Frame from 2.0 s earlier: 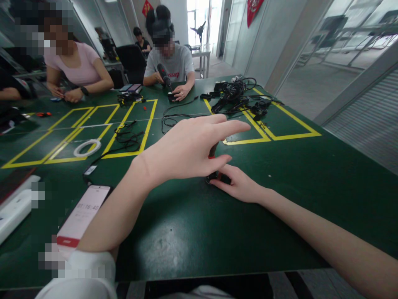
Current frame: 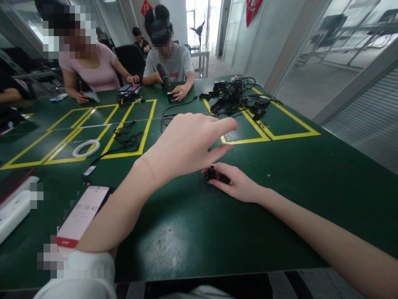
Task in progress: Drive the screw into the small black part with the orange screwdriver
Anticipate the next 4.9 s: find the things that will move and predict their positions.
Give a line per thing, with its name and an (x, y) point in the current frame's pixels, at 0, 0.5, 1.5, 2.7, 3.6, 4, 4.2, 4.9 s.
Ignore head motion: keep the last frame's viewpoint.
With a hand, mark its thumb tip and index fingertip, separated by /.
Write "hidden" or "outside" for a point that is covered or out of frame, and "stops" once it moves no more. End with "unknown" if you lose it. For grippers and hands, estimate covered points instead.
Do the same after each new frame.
orange and black screwdriver: hidden hidden hidden (208, 147) (212, 151) (211, 153) (210, 154) (207, 156)
left hand: (222, 144)/(227, 135) (222, 145)/(242, 147) (236, 148)/(246, 138) (220, 145)/(229, 137) (218, 146)/(233, 140) (218, 146)/(238, 143) (223, 146)/(235, 138) (214, 153)/(238, 138)

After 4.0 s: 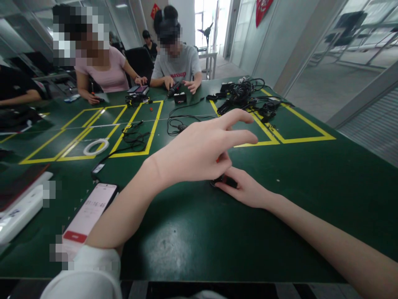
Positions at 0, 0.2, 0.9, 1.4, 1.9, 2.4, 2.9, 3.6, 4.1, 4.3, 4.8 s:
left hand: (226, 148)/(246, 145) (231, 149)/(243, 140) (222, 155)/(247, 140) (222, 155)/(245, 147) (226, 152)/(251, 136) (224, 153)/(248, 143) (222, 153)/(251, 142) (223, 153)/(246, 144) (223, 149)/(243, 146) (221, 154)/(248, 143) (221, 154)/(247, 147)

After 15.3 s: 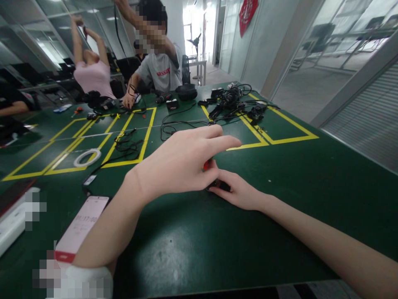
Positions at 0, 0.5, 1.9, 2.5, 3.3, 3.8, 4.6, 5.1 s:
orange and black screwdriver: (206, 164) (208, 163) (206, 165) (208, 164) (208, 162) (208, 162) (199, 152) (200, 153)
left hand: (213, 160)/(235, 150) (212, 160)/(235, 151) (212, 160)/(234, 151) (213, 160)/(235, 151) (213, 157)/(234, 149) (213, 156)/(236, 150) (222, 132)/(206, 163) (207, 139)/(206, 151)

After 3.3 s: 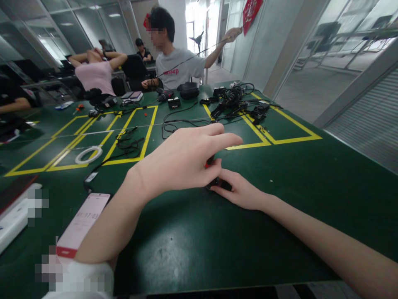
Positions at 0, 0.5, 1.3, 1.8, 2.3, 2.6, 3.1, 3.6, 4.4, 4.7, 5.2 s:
orange and black screwdriver: (210, 161) (210, 161) (201, 151) (203, 152) (210, 156) (205, 150) (206, 152) (206, 154) (207, 152) (211, 151) (206, 151)
left hand: (216, 156)/(237, 148) (215, 154)/(239, 149) (225, 130)/(208, 162) (209, 138)/(208, 150) (219, 144)/(220, 155) (227, 143)/(199, 136) (223, 145)/(234, 143) (247, 139)/(223, 171) (229, 139)/(217, 154) (227, 133)/(216, 148) (222, 134)/(213, 148)

